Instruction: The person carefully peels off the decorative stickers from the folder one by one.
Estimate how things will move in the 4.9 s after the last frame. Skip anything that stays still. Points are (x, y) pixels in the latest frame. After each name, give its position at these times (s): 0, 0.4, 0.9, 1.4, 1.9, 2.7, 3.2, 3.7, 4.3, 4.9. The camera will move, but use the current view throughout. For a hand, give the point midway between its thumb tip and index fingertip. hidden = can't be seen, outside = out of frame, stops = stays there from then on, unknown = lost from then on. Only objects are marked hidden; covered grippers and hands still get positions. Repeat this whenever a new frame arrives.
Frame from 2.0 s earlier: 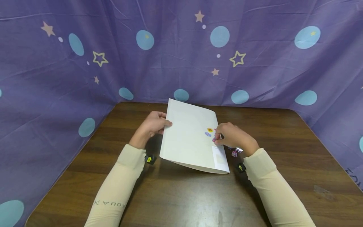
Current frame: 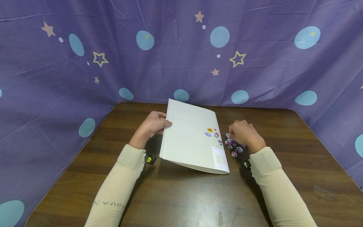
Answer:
right hand: (227, 137) (224, 137) (219, 141) (218, 143) (218, 143) (217, 143) (218, 143) (224, 141) (219, 142) (218, 144)

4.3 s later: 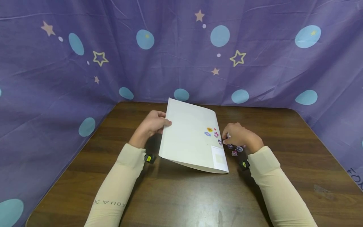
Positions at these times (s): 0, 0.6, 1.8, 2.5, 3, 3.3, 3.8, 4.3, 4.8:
purple sticker: (220, 142) (220, 141) (232, 135) hidden hidden hidden hidden hidden hidden
bright pink sticker: (216, 134) (216, 134) (216, 134) (216, 135) (216, 134) (215, 134) (217, 133) (221, 132) (231, 133)
right hand: (219, 142) (218, 143) (229, 140) (212, 136) (212, 137) (213, 136) (214, 133) (221, 132) (229, 133)

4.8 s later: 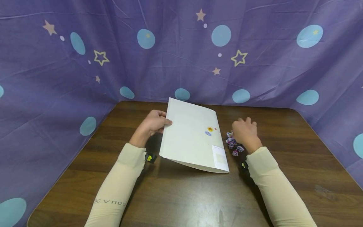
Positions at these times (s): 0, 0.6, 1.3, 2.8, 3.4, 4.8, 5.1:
blue oval sticker: (208, 134) (208, 134) (208, 134) (205, 135) (204, 133) (229, 134) (228, 134)
right hand: (230, 133) (225, 136) (208, 134) (202, 135) (204, 134) (228, 135) (228, 134)

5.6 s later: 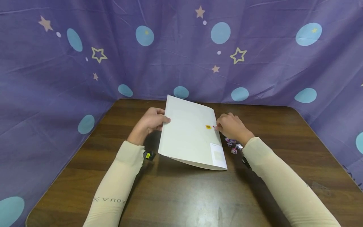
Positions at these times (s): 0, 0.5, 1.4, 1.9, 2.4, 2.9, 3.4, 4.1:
right hand: (213, 129) (204, 129) (205, 129) (208, 127) (224, 132) (228, 135) (224, 132) (210, 128)

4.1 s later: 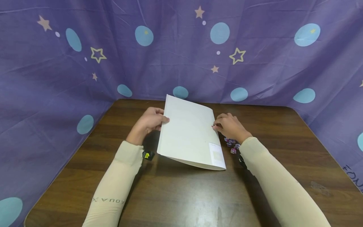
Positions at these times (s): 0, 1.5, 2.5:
right hand: (209, 128) (207, 126) (225, 130)

